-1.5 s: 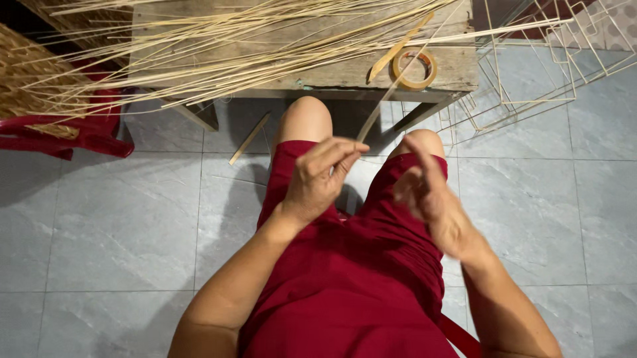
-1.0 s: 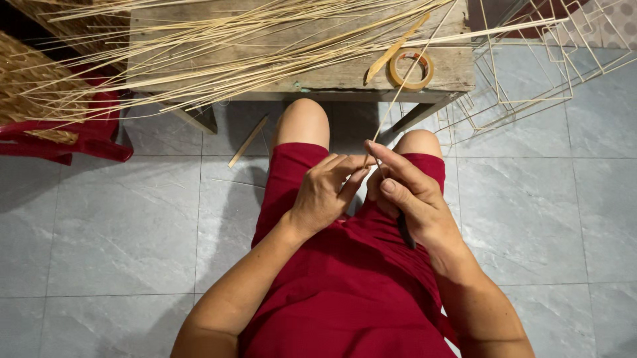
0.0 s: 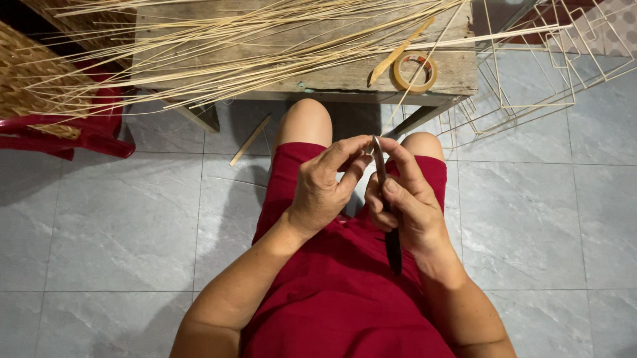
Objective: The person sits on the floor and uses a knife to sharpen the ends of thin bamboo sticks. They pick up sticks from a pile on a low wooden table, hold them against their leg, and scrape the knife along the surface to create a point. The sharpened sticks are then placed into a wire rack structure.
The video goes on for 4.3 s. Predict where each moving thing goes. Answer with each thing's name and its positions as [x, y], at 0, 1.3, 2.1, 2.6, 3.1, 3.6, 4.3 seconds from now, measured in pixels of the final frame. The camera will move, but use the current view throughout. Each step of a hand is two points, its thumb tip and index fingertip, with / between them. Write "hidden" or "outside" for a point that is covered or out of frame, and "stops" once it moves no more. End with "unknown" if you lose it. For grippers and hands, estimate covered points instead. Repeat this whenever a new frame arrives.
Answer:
black-handled knife: [387, 203] [386, 203] [383, 204] [382, 203] [381, 202] [380, 201] [386, 175]
left hand: [369, 160]/[370, 139] [367, 156]/[373, 136] [368, 154]/[370, 136] [365, 154]/[371, 140] [367, 151]/[362, 146] [357, 149]/[354, 148] [334, 160]/[341, 154]
right hand: [390, 184]/[381, 142] [387, 182]/[379, 143] [381, 180]/[378, 143] [389, 175]/[380, 144] [389, 177]/[377, 148] [386, 181]/[373, 146] [372, 166]/[380, 133]

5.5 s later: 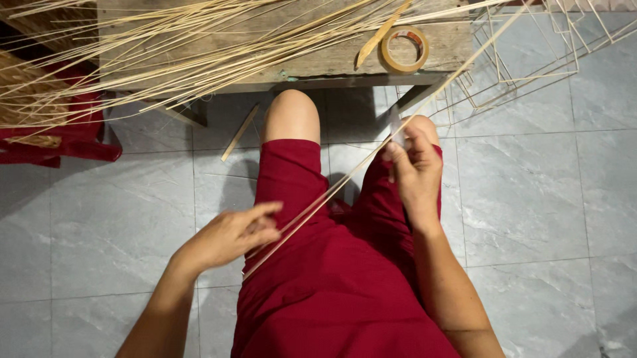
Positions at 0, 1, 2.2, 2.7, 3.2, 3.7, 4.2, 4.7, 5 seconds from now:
black-handled knife: [401, 144] [431, 131] [440, 156] [407, 163] [422, 136] [411, 125] [395, 137] [461, 135] [468, 140]
thin bamboo strip: [393, 136] [428, 120] [413, 104] [425, 118] [420, 113] [405, 113] [409, 108] [418, 117] [422, 129]
thin bamboo strip: hidden hidden hidden [344, 179] [311, 148] outside hidden hidden hidden
left hand: [278, 229]/[281, 206] [301, 220]/[312, 222] [286, 213]/[299, 210] [294, 210]/[306, 207] [290, 151]/[297, 154] outside [365, 127]/[368, 119] [218, 177]/[226, 175] [234, 182]/[243, 176]
right hand: [391, 145]/[396, 124] [421, 130]/[433, 109] [448, 119]/[439, 104] [408, 128]/[404, 131] [427, 102]/[416, 111] [418, 101]/[405, 114] [388, 114]/[379, 121] [473, 102]/[456, 104] [473, 111]/[454, 114]

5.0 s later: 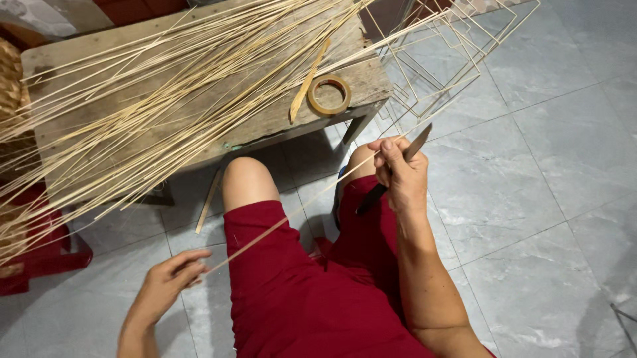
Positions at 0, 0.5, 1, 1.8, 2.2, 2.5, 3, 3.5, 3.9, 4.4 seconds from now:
black-handled knife: [395, 169] [359, 192] [377, 195] [353, 203] [345, 200] [351, 199] [372, 209] [352, 227] [354, 234] [354, 234]
thin bamboo strip: [353, 169] [329, 186] [301, 196] [233, 222] [242, 222] [253, 229] [250, 236] [244, 253] stops
left hand: [200, 265]/[209, 254] [317, 218]/[315, 200] [296, 205]/[304, 193] [311, 171]/[311, 166] [318, 169]/[312, 173] [332, 175]/[325, 183] [320, 170]/[324, 163] [316, 184]/[315, 173] stops
right hand: [390, 143]/[377, 148] [341, 170]/[330, 178] [369, 171]/[353, 141] [339, 190]/[326, 159] [336, 175]/[329, 148] [347, 160]/[344, 139] [373, 171]/[356, 144] [352, 199]/[335, 164] [356, 200]/[338, 167] [353, 204]/[336, 169]

